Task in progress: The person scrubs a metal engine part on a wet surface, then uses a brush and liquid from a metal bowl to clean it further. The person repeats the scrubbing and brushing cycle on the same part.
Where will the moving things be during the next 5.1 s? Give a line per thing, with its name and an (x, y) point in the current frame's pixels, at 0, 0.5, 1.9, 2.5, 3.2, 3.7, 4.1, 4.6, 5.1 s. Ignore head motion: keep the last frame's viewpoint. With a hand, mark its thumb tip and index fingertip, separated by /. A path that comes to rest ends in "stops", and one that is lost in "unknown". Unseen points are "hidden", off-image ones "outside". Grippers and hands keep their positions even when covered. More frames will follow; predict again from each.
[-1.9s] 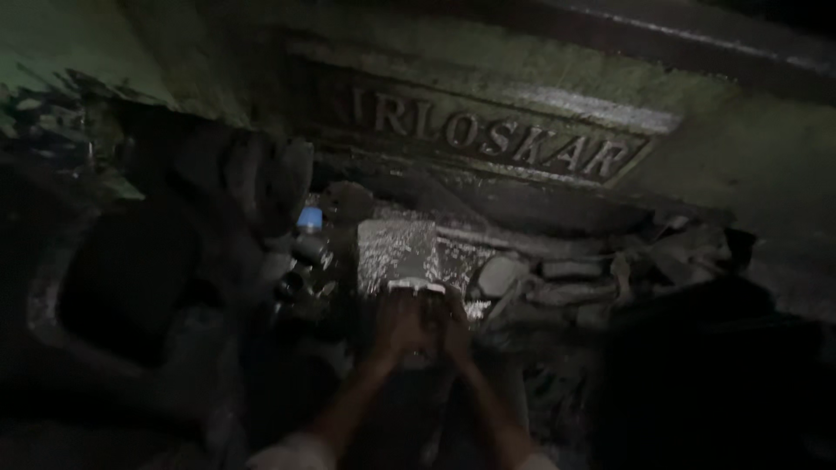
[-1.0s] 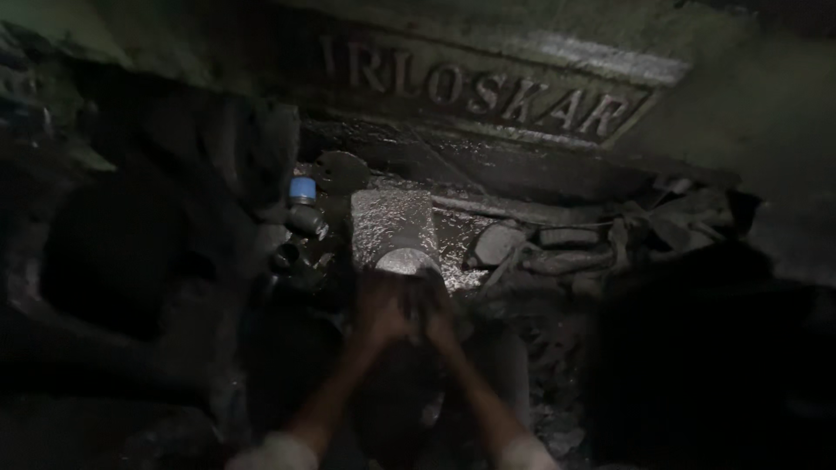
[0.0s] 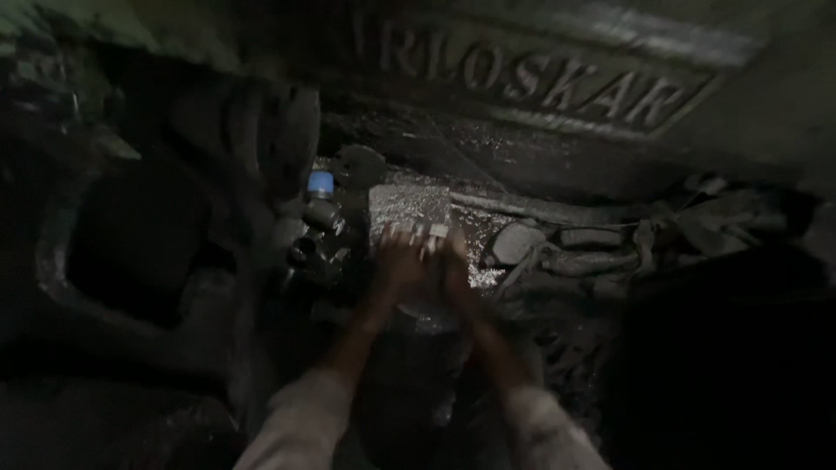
finned metal engine cylinder head: (418, 253) (428, 232) (430, 308) (432, 297) (428, 236) (431, 253) (428, 312) (421, 314) (414, 307)
left hand: (442, 252)/(429, 224) (441, 241)/(427, 212) (445, 323)/(429, 283) (447, 308)/(435, 276) (452, 247)/(430, 209) (448, 259)/(435, 234) (445, 321)/(435, 284) (434, 325)/(424, 295) (429, 318)/(422, 286)
right hand: (444, 236)/(436, 226) (441, 216)/(442, 208) (442, 293)/(439, 277) (459, 266)/(455, 250) (443, 218)/(439, 208) (451, 230)/(449, 220) (443, 288)/(441, 273) (437, 291)/(435, 275) (428, 285)/(430, 265)

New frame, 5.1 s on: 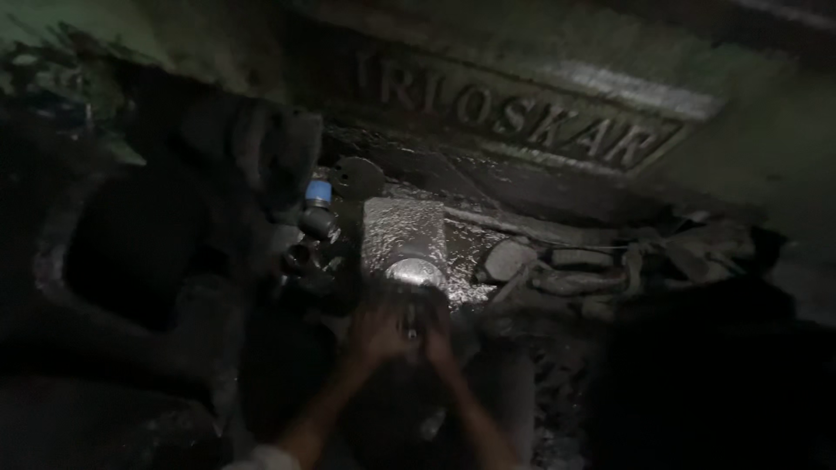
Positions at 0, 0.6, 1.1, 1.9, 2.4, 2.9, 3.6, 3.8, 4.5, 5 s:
finned metal engine cylinder head: (405, 319) (401, 317) (427, 465) outside outside hidden hidden outside outside outside
black-handled cleaning brush: hidden hidden (506, 12) (506, 12) outside (425, 60) hidden hidden hidden hidden
left hand: (420, 330)/(414, 298) (425, 322)/(413, 294) (446, 398)/(422, 388) outside outside unknown
right hand: (420, 297)/(423, 277) (407, 292)/(403, 285) (464, 351)/(438, 366) outside outside (463, 83)/(368, 72) unknown

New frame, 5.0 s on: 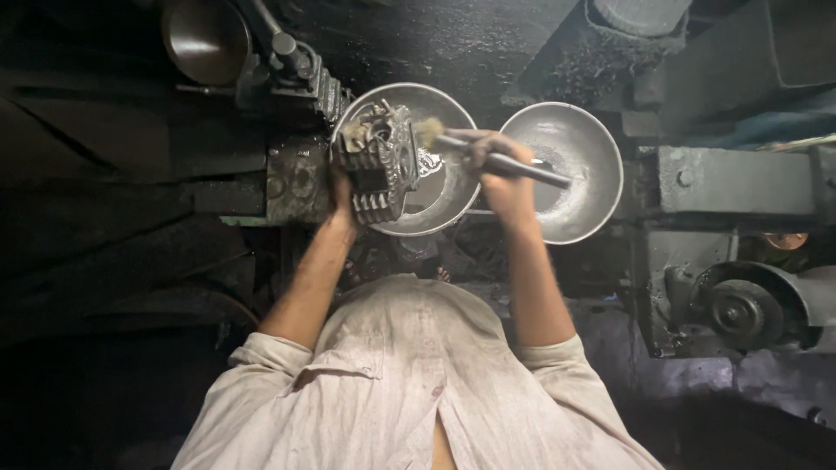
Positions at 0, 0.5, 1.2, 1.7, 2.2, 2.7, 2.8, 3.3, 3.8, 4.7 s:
finned metal engine cylinder head: (378, 163) (374, 160) (374, 154) (375, 153) (381, 165) (369, 167) (370, 167) (370, 170) (381, 172) (389, 178)
black-handled cleaning brush: (491, 158) (476, 155) (467, 199) (459, 185) (458, 149) (432, 192) (437, 179) (438, 222) (449, 227) (476, 172)
left hand: (338, 141)/(382, 142) (332, 147)/(374, 142) (320, 146)/(366, 138) (322, 153)/(370, 144) (324, 160)/(372, 149) (303, 164)/(354, 149) (301, 167)/(352, 152) (320, 183)/(367, 177) (338, 169)/(377, 166) (347, 165)/(386, 165)
right hand: (472, 166)/(476, 164) (461, 163)/(457, 156) (464, 195)/(461, 198) (447, 181)/(447, 186) (452, 149)/(453, 146) (443, 206)/(431, 181) (447, 193)/(433, 168) (433, 231)/(422, 218) (431, 224)/(437, 222) (470, 169)/(472, 168)

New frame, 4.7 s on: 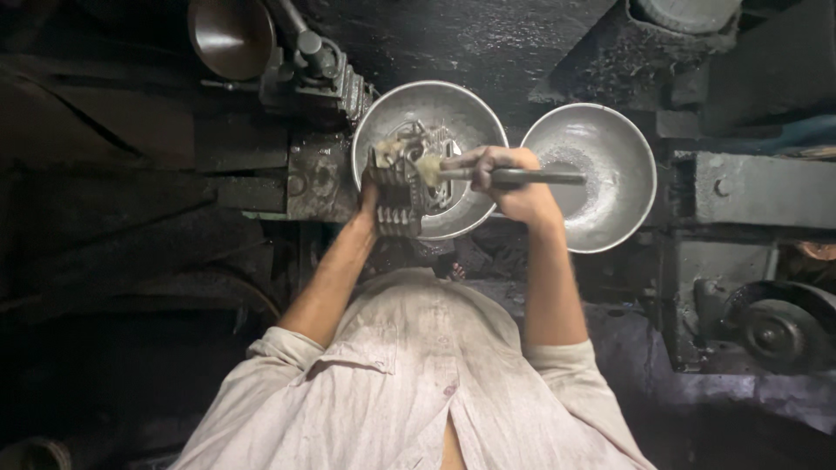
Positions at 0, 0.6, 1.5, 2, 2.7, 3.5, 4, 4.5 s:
finned metal engine cylinder head: (409, 176) (397, 176) (417, 192) (410, 195) (399, 187) (380, 143) (393, 141) (389, 144)
black-handled cleaning brush: (499, 175) (524, 141) (488, 111) (518, 115) (511, 104) (485, 177) (490, 192) (486, 201)
left hand: (367, 162)/(406, 162) (370, 157)/(390, 153) (393, 156)/(410, 155) (390, 158)/(401, 160) (376, 164)/(395, 166) (352, 142)/(383, 133) (366, 151)/(402, 134) (409, 137)/(425, 126)
right hand: (493, 172)/(495, 172) (499, 150)/(503, 148) (487, 138)/(473, 127) (478, 135)/(478, 131) (493, 120)/(495, 109) (475, 174)/(471, 175) (480, 190)/(475, 186) (476, 206)/(471, 200)

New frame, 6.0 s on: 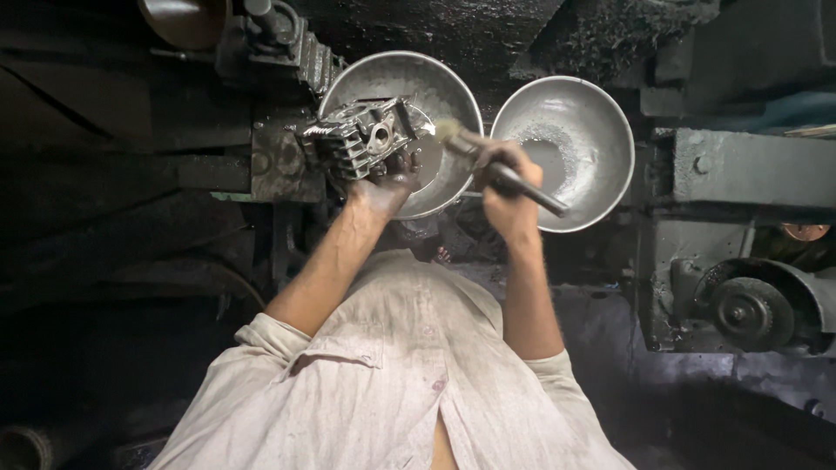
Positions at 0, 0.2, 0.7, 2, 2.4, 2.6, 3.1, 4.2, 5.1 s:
finned metal engine cylinder head: (363, 138) (368, 139) (367, 145) (422, 162) (430, 145) (396, 129) (329, 116) (398, 166) (381, 142)
black-handled cleaning brush: (499, 168) (484, 158) (489, 160) hidden hidden hidden (410, 177) (485, 96) (498, 104)
left hand: (365, 147)/(382, 138) (374, 139)/(388, 127) (349, 162)/(388, 144) (371, 180)/(359, 143) (400, 198)/(396, 174) (350, 176)/(380, 169) (284, 151)/(294, 131) (373, 163)/(366, 137) (353, 165)/(349, 152)
right hand: (484, 176)/(478, 163) (470, 167)/(472, 154) (467, 156)/(472, 144) (481, 190)/(458, 158) (470, 195)/(453, 148) (429, 196)/(440, 138) (417, 208)/(398, 191) (456, 110)/(464, 97) (466, 114)/(477, 104)

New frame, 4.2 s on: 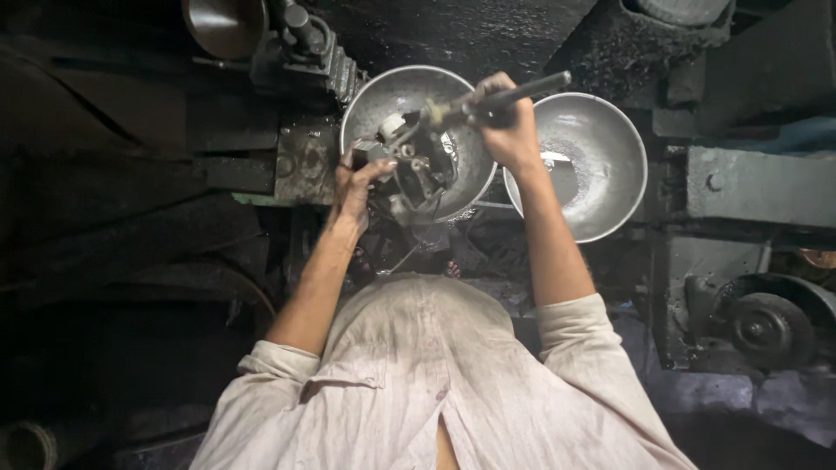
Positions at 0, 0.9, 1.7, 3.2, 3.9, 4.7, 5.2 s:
finned metal engine cylinder head: (408, 170) (393, 147) (387, 129) (343, 153) (265, 324) hidden hidden
black-handled cleaning brush: (494, 101) (506, 109) (436, 186) (473, 168) (419, 204) hidden hidden
left hand: (383, 166)/(378, 142) (364, 168)/(361, 155) (367, 160)/(357, 149) (295, 208)/(306, 181) (224, 402)/(229, 365) outside outside
right hand: (466, 117)/(474, 105) (476, 121)/(486, 111) (427, 178)/(433, 172) (474, 168)/(458, 153) (348, 287)/(308, 278) (175, 376)/(171, 360) (200, 347)/(220, 332)

